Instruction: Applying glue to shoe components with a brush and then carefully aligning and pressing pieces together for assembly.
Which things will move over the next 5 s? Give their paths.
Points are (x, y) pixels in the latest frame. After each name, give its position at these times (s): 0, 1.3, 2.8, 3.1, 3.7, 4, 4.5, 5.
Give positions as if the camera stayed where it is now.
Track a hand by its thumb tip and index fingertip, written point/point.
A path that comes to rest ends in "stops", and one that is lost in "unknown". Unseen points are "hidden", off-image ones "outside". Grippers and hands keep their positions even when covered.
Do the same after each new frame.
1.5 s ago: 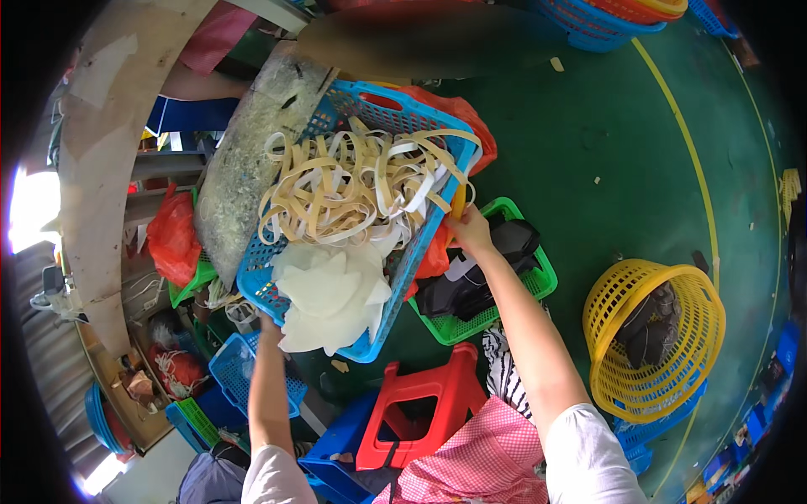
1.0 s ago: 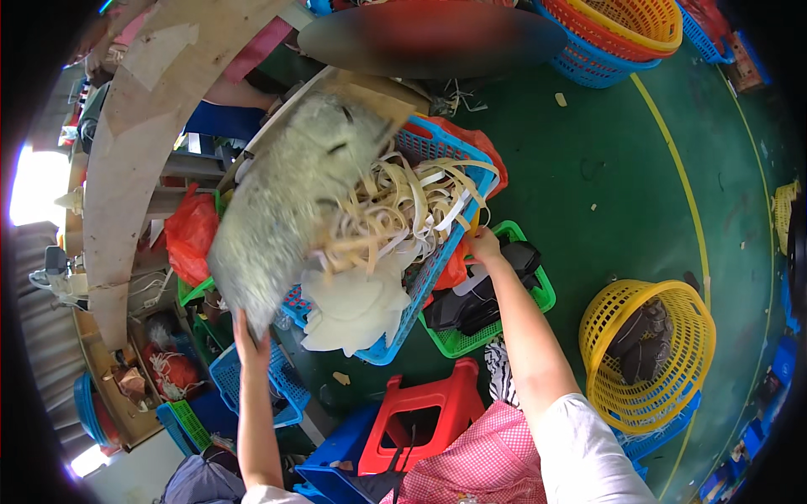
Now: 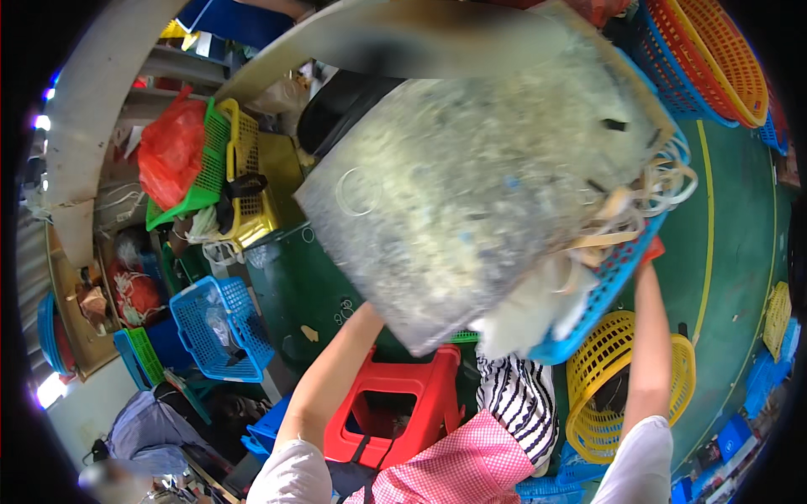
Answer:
blue basket of straps and white pieces: (586, 252) (646, 208) (695, 268) (695, 268) (695, 268) hidden hidden hidden
worn grey board: (479, 176) (522, 104) (528, 76) (528, 76) hidden hidden hidden hidden
large yellow basket with red bag: (485, 220) (523, 131) outside stops
green basket of black pieces: (464, 335) (464, 335) (419, 214) (357, 205) hidden hidden hidden hidden
left hand: (390, 222)/(420, 214) (382, 127)/(392, 122) (329, 183)/(318, 177) (477, 295)/(483, 284) outside outside outside outside
right hand: (633, 216)/(616, 205) (634, 205)/(628, 183) (501, 479)/(499, 474) outside outside outside outside outside

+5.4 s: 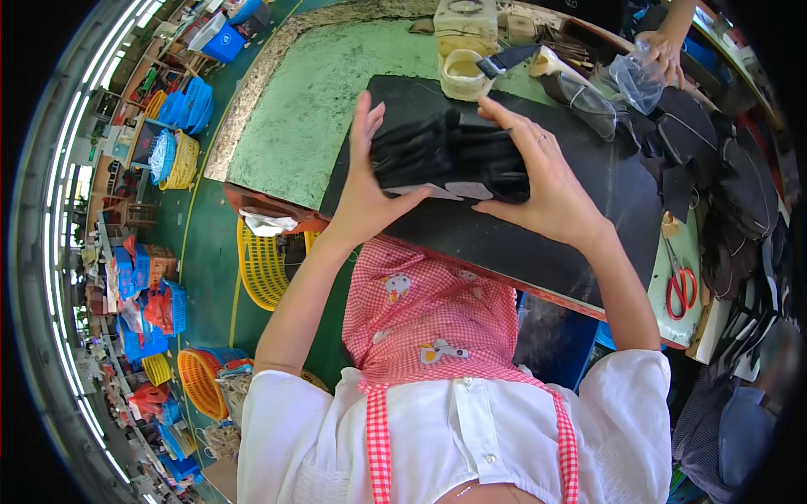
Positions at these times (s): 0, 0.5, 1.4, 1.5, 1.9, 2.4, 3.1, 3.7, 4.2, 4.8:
stack of black shoe uppers: (448, 157) (444, 140) (389, 164) (390, 166) (391, 167) (398, 170) (402, 174) (401, 172) (408, 182) (405, 179)
black glue brush: (507, 59) (507, 59) (531, 42) (497, 58) (469, 105) (449, 155) (542, 61) (426, 159) (516, 84) (422, 105)
black shoe upper with white patches: hidden hidden (389, 164) (389, 165) (387, 162) (390, 162) (329, 91) (286, 73) stops
black shoe upper with white patches: hidden hidden hidden hidden hidden hidden (402, 174) (396, 166) (294, 120) (269, 119)
left hand: (429, 195)/(363, 98) (428, 173)/(413, 72) (364, 156)/(369, 111) (369, 162)/(376, 119) (363, 147)/(358, 112) (364, 144)/(360, 117) (285, 86)/(273, 78) (366, 146)/(361, 116) (258, 125)/(247, 121) (367, 153)/(360, 119)
right hand: (492, 202)/(490, 101) (468, 164)/(467, 109) (531, 53)/(540, 52) (503, 68)/(515, 62) (476, 96)/(475, 96) (450, 169)/(441, 153) (545, 59)/(549, 66) (428, 140)/(429, 131) (524, 81)/(529, 84) (420, 118)/(427, 112)

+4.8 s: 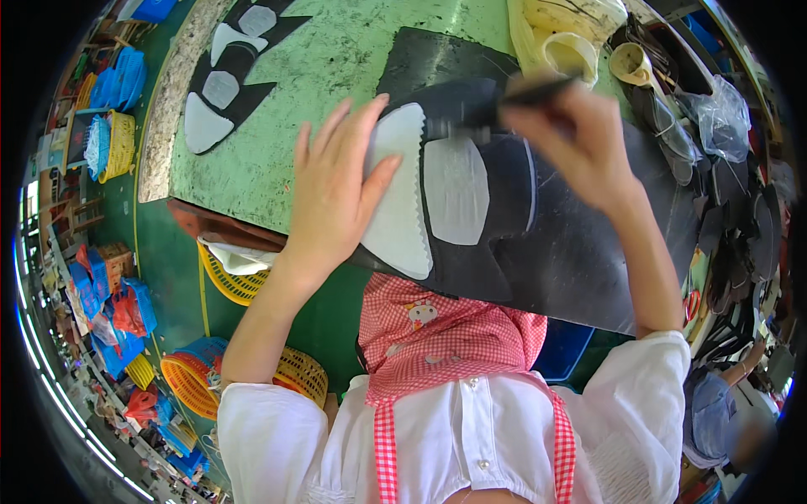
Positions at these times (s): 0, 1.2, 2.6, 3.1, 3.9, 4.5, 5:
black glue brush: (504, 107) (509, 125) (562, 149) (593, 128) (622, 74) (503, 83) (563, 208)
black shoe upper with white patches: (444, 192) (200, 189) stops
black shoe upper with white patches: hidden (440, 195) outside stops
black shoe upper with white patches: hidden hidden (442, 190) (440, 196) (442, 200) (278, 53) (278, 53)
black shoe upper with white patches: hidden hidden hidden hidden hidden (442, 187) (426, 196)
left hand: (395, 164)/(382, 107) (392, 165)/(377, 110) (395, 163)/(387, 110) (392, 157)/(382, 116) (389, 168)/(383, 138) (388, 149)/(379, 108) (367, 147)/(349, 118)
right hand: (504, 133)/(513, 124) (496, 158)/(497, 141) (547, 193)/(545, 173) (603, 133)/(602, 127) (629, 75)/(626, 77) (504, 112)/(511, 101) (566, 218)/(565, 199)

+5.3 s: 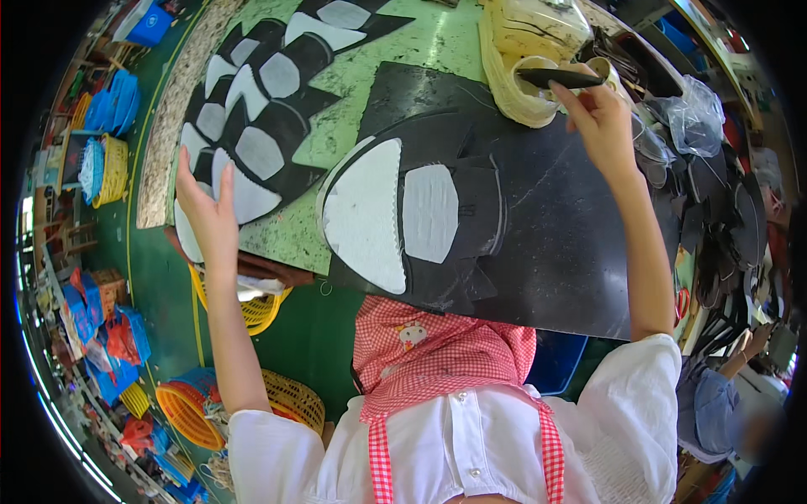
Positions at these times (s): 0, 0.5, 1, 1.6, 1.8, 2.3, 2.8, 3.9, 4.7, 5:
stack of black shoe uppers: (419, 214) (425, 212) (452, 214) (433, 216) (430, 216) (432, 218) (432, 217) (421, 214) stops
black glue brush: (559, 78) (479, 204) (586, 157) (491, 109) (505, 222) (581, 178) (587, 81) (588, 122) (581, 155) (567, 78)
black shoe upper with white patches: (419, 213) (425, 210) (363, 212) (248, 234) stops
black shoe upper with white patches: hidden hidden (452, 212) (433, 213) (429, 214) (432, 218) (433, 215) (389, 45) stops
black shoe upper with white patches: hidden hidden hidden hidden hidden hidden hidden (421, 213) (404, 180) (330, 87)
left hand: (216, 165)/(195, 150) (385, 195)/(368, 143) (280, 222)/(253, 204) (386, 204)/(364, 151) (388, 202)/(367, 150) (384, 197)/(364, 159) (387, 206)/(374, 154) (363, 59)/(345, 33) (366, 148)/(337, 131) (311, 83)/(285, 57)
right hand: (564, 90)/(573, 95) (477, 216)/(478, 204) (582, 164)/(583, 155) (488, 140)/(502, 143) (506, 208)/(504, 190) (584, 180)/(585, 174) (581, 94)/(588, 92) (590, 126)/(591, 134) (581, 160)/(582, 156) (590, 82)/(593, 90)

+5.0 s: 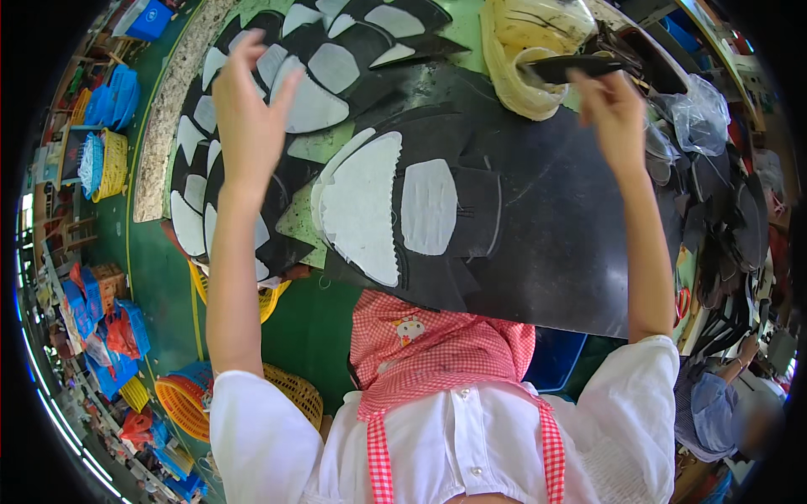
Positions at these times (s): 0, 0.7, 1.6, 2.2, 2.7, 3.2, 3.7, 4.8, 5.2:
black glue brush: (570, 69) (503, 264) (596, 86) (516, 244) (570, 71) (438, 226) (574, 154) (490, 233) (585, 67)
black shoe upper with white patches: (416, 207) (420, 204) (266, 43) stops
black shoe upper with white patches: hidden hidden (423, 206) (414, 208) (213, 114) stops
black shoe upper with white patches: hidden hidden hidden hidden (404, 204) (409, 198) (332, 177) (188, 197) (188, 197)
black shoe upper with white patches: hidden hidden hidden hidden hidden hidden (421, 207) (392, 212) (209, 258)
left hand: (303, 74)/(277, 47) (382, 171)/(359, 143) (354, 150)/(350, 117) (371, 170)/(359, 134) (178, 111)/(154, 101) (371, 171)/(357, 131) (262, 177)/(236, 162) (366, 178)/(345, 149) (187, 243)/(158, 238)
right hand: (593, 73)/(596, 81) (504, 271)/(497, 257) (586, 87)/(593, 106) (517, 244)/(511, 229) (587, 77)/(591, 82) (450, 221)/(450, 205) (571, 159)/(571, 153) (495, 237)/(493, 229) (584, 85)/(590, 91)

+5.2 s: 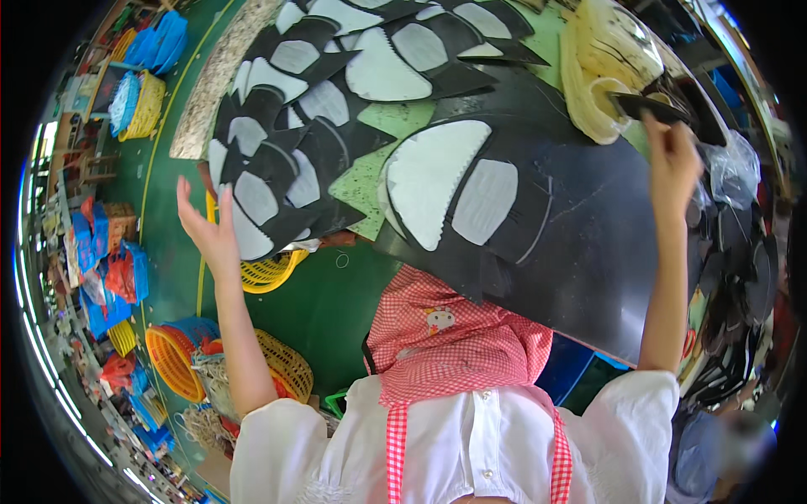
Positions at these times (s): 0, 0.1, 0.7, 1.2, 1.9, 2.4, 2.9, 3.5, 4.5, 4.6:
stack of black shoe uppers: (469, 198) (469, 198) (472, 195) (470, 196) (477, 196) (470, 223) (468, 199) (469, 199) stops
black glue brush: (649, 110) (653, 113) (581, 188) (643, 160) (506, 240) (613, 179) (578, 148) (550, 239) (612, 152) (611, 149)
black shoe upper with white patches: (469, 197) (469, 197) (472, 194) (359, 58) (361, 44) stops
black shoe upper with white patches: hidden hidden hidden (471, 194) (477, 194) (463, 179) (333, 117) stops
left hand: (230, 184)/(199, 173) (298, 157)/(278, 134) (442, 164)/(433, 117) (306, 64)/(288, 61) (448, 163)/(441, 117) (404, 145)/(376, 116) (431, 161)/(424, 117) (442, 156)/(433, 120) (431, 169)/(431, 107) (431, 170)/(434, 106)
right hand: (646, 125)/(648, 131) (656, 119)/(656, 128) (552, 221)/(556, 208) (645, 164)/(644, 159) (526, 216)/(534, 200) (619, 184)/(619, 181) (583, 156)/(584, 158) (554, 246)/(551, 233) (617, 156)/(614, 144) (617, 154)/(614, 141)

